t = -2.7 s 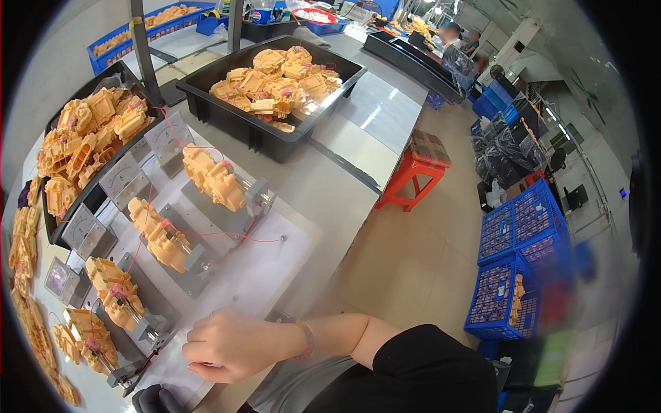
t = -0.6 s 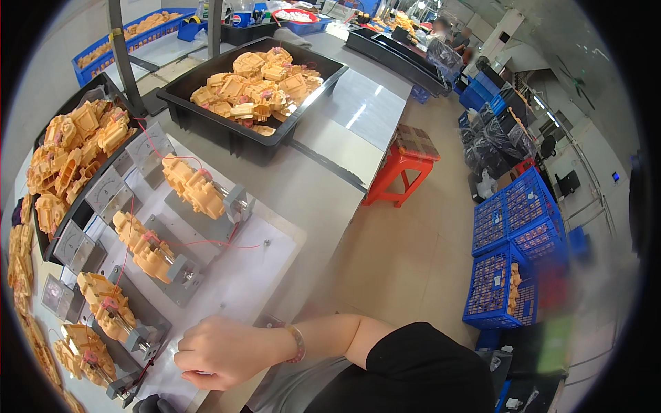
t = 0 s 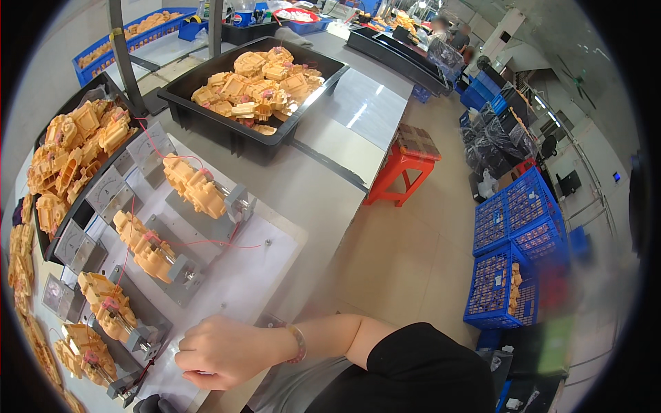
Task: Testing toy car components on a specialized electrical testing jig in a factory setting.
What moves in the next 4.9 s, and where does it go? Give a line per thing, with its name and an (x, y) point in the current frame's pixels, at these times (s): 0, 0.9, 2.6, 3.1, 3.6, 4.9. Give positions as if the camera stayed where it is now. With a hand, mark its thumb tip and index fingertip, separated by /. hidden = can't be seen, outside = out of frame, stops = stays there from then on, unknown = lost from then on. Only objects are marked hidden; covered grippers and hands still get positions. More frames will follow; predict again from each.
left hand: (159, 396)/(156, 399) (162, 397)/(161, 402) (160, 397)/(164, 406) (164, 397)/(159, 396) (171, 390)/(165, 395) (169, 410)/(165, 406)

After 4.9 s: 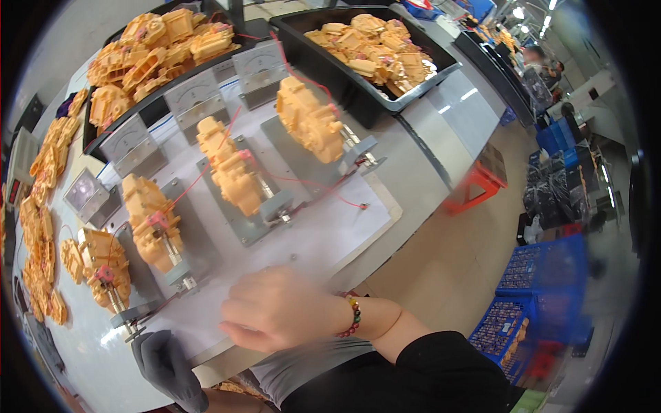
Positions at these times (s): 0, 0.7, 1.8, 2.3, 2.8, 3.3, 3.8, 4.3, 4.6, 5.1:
yellow plastic toy gearbox: (105, 269) (105, 269) (105, 269) (105, 269) (105, 269) (105, 269) (105, 269) (105, 262) (21, 210) hidden

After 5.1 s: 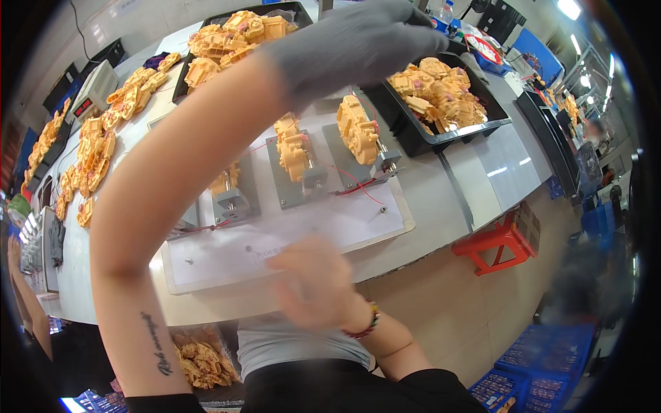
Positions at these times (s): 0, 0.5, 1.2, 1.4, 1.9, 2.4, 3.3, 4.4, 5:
left hand: (430, 44)/(414, 44) (256, 252)/(250, 251) (256, 260)/(252, 257) unknown
right hand: (279, 279)/(273, 260) (295, 256)/(293, 255) (308, 257)/(313, 253) (308, 256)/(312, 253) (308, 254)/(311, 253) (309, 253)/(311, 256) (306, 251)/(309, 251) (260, 248)/(268, 185) (394, 194)/(402, 161)

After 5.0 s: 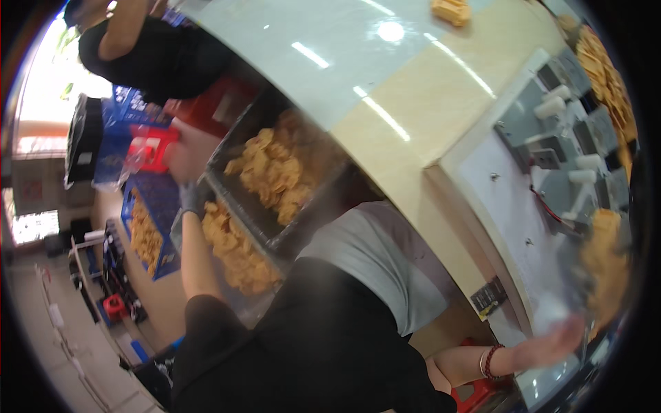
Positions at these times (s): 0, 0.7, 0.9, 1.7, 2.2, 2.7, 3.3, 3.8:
left hand: (202, 180)/(199, 172) (513, 246)/(522, 243) (509, 243)/(519, 238) unknown
right hand: (563, 327)/(580, 317) (535, 288)/(539, 291) (534, 288)/(539, 291) (534, 294)/(540, 296) (535, 292)/(541, 291) stops

